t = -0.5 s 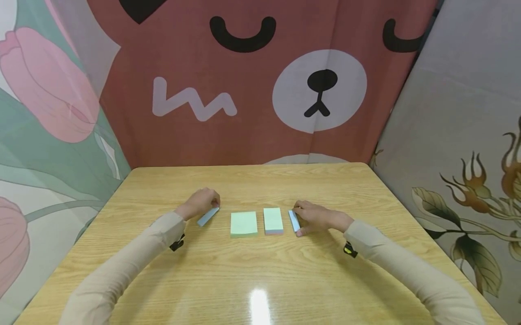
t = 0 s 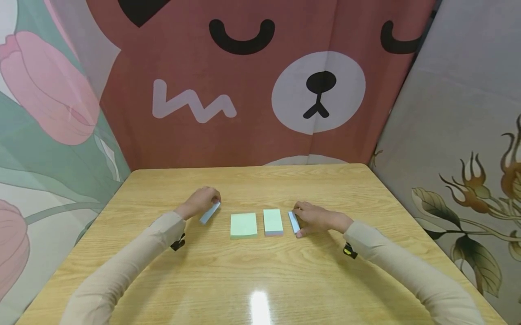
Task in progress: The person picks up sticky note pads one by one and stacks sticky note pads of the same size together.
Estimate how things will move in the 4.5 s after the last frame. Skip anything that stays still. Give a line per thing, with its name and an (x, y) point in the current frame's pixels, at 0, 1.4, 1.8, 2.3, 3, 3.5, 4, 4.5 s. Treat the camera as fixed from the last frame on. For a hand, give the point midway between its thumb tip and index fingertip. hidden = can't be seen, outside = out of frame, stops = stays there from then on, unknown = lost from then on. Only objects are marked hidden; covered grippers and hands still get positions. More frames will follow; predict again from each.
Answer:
narrow blue sticky note: (210, 213) (236, 198) (243, 198) (256, 199) (266, 200) (273, 202) (285, 204) (290, 207)
left hand: (220, 201) (243, 187) (249, 186) (262, 187) (271, 187) (278, 188) (288, 192) (293, 195)

